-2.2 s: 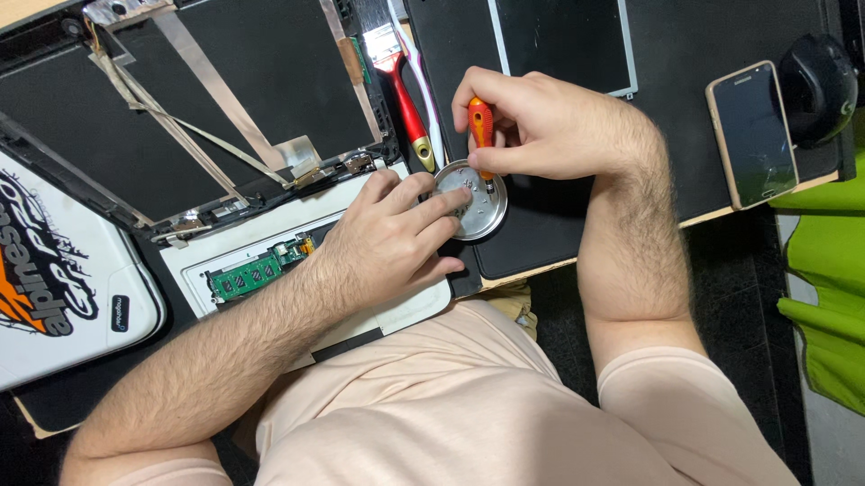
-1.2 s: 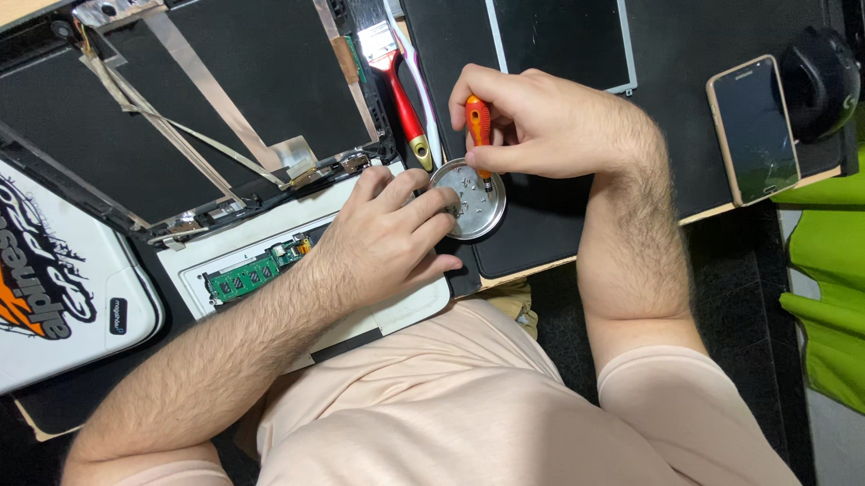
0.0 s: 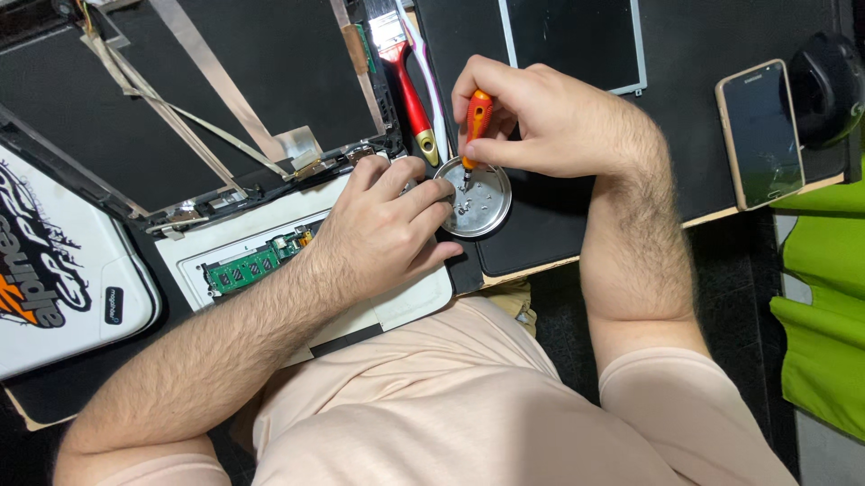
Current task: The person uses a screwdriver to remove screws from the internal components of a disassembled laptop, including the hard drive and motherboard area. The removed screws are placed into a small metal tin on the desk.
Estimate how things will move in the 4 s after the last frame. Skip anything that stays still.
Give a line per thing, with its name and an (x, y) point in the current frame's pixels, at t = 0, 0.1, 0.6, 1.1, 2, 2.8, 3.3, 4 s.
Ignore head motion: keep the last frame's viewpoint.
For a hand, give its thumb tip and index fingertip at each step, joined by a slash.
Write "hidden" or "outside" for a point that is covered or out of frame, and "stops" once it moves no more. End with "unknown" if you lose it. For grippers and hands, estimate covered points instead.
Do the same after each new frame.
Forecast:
orange-red screwdriver: (476, 130) (475, 130) (479, 135) (475, 143) (480, 137) (477, 142) (462, 111) (417, 139)
left hand: (462, 247)/(439, 209) (462, 248)/(441, 209) (461, 227)/(430, 211) (455, 220)/(443, 217) (450, 212)/(441, 210) (449, 212)/(426, 216) (369, 221)/(353, 203) (423, 278)/(393, 214)
right hand: (465, 155)/(464, 122) (465, 156)/(463, 121) (463, 162)/(467, 126) (460, 175)/(462, 135) (463, 166)/(473, 127) (456, 181)/(468, 131) (443, 130)/(448, 75) (405, 157)/(397, 108)

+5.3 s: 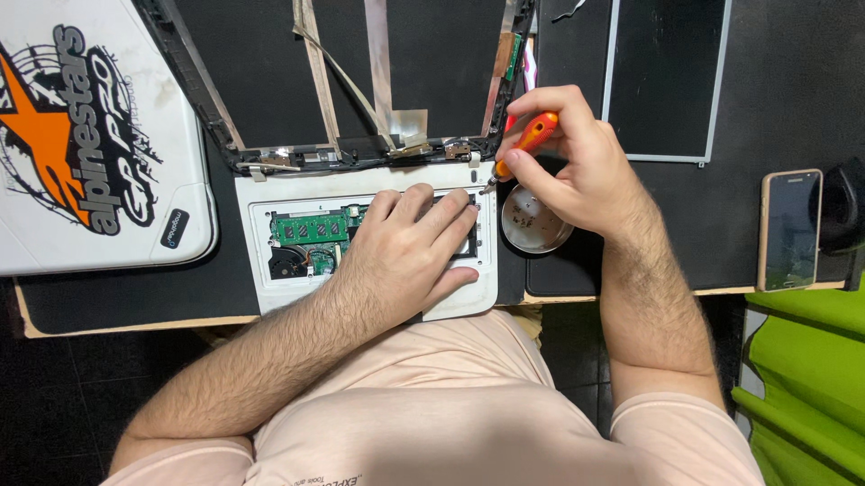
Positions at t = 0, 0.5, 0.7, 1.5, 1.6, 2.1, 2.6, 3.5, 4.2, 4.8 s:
right hand: (509, 151)/(516, 111) (505, 151)/(511, 113) (498, 162)/(514, 133) (488, 194)/(524, 191) (506, 190)/(512, 174) (504, 193)/(510, 173) (506, 189)/(498, 174) (522, 194)/(509, 173) (506, 187)/(504, 174) (504, 189)/(505, 170)

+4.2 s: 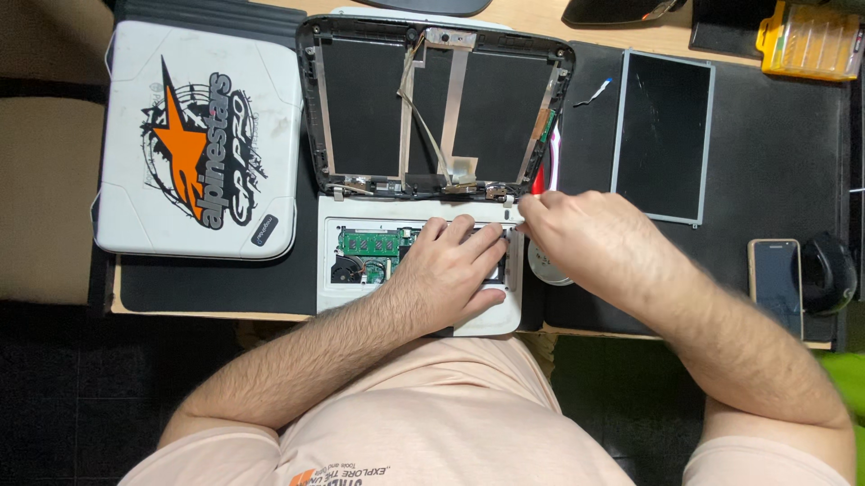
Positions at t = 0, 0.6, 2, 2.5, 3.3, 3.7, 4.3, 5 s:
orange-red screwdriver: hidden hidden hidden (522, 208) (545, 215) (637, 222) (631, 242) (603, 248)
left hand: (511, 293)/(505, 241) (511, 294)/(504, 242) (512, 296)/(505, 242) (509, 294)/(502, 246) (507, 295)/(504, 245) (508, 292)/(504, 243) (499, 278)/(505, 260) (513, 276)/(512, 273)
right hand: (535, 226)/(533, 216) (533, 226)/(534, 213) (537, 224)/(536, 218) (535, 228)/(532, 217) (563, 225)/(556, 209) (628, 217)/(628, 217) (620, 230)/(636, 233) (582, 240)/(606, 239)

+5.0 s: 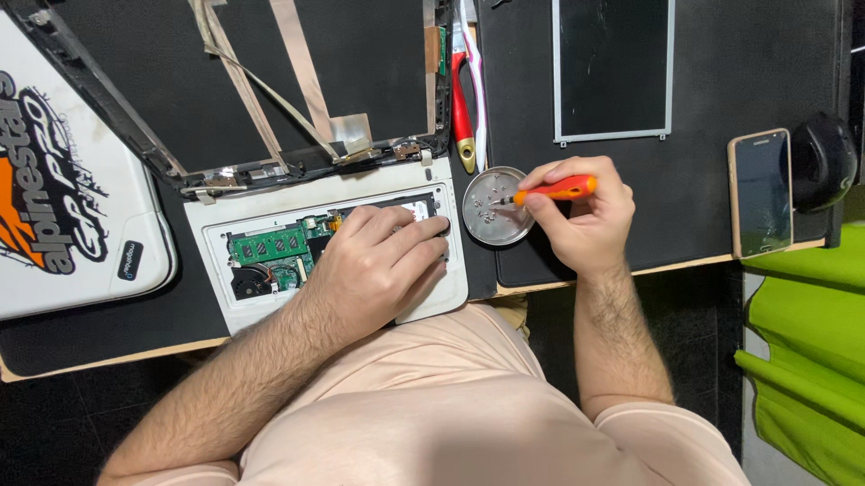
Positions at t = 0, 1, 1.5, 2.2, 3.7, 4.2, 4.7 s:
orange-red screwdriver: (549, 192) (591, 176) (603, 177) (593, 200) (511, 214) (359, 207) (349, 218)
left hand: (444, 250)/(442, 247) (442, 254)/(438, 247) (442, 255)/(435, 249) (442, 254)/(432, 252) (398, 276)/(393, 252) (289, 270)/(272, 245) (283, 261)/(284, 263)
right hand: (523, 187)/(552, 180) (599, 160)/(606, 157) (632, 166)/(622, 157) (558, 208)/(592, 185) (482, 225)/(540, 173) (338, 213)/(379, 144) (332, 233)/(368, 159)

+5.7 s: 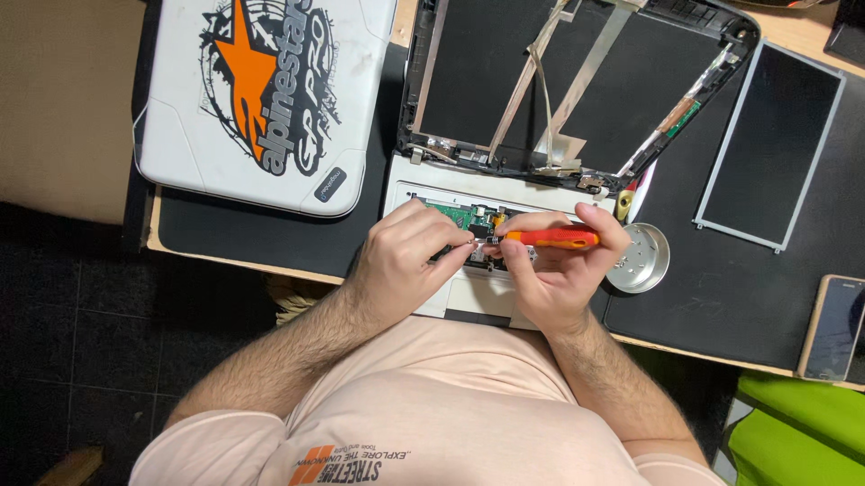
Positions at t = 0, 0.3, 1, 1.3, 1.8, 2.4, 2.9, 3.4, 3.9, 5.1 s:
orange-red screwdriver: (541, 238) (536, 240) (539, 231) (519, 209) (438, 172) (427, 175) (426, 174) (424, 175) (418, 179) (452, 154)
left hand: (471, 236)/(471, 242) (471, 235)/(469, 242) (453, 240)/(442, 228) (411, 234)/(404, 235) (408, 228)/(400, 223) (406, 230)/(393, 233) stops
right hand: (510, 237)/(581, 206) (506, 243)/(575, 212) (510, 240)/(590, 194) (495, 224)/(568, 176) (431, 183)/(457, 135) (425, 184)/(438, 138) (419, 183)/(429, 140) (420, 183)/(428, 143) (408, 186)/(412, 152) (442, 167)/(483, 110)

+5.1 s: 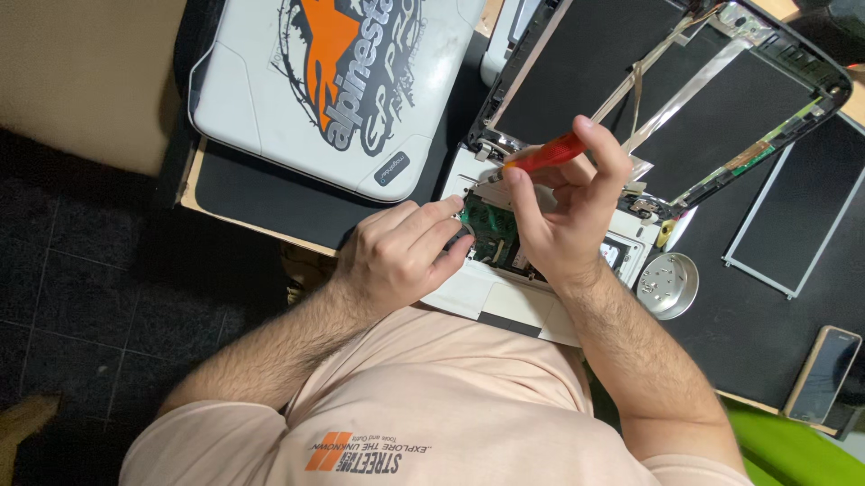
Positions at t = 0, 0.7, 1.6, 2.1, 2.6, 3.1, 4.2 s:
orange-red screwdriver: (532, 159) (514, 168) (513, 165) (513, 164) (520, 159) (514, 163) (522, 156)
right hand: (514, 170)/(581, 121) (494, 182)/(553, 132) (493, 179)/(546, 128) (491, 179)/(546, 128) (502, 173)/(557, 121) (494, 176)/(548, 124) (504, 169)/(563, 112)

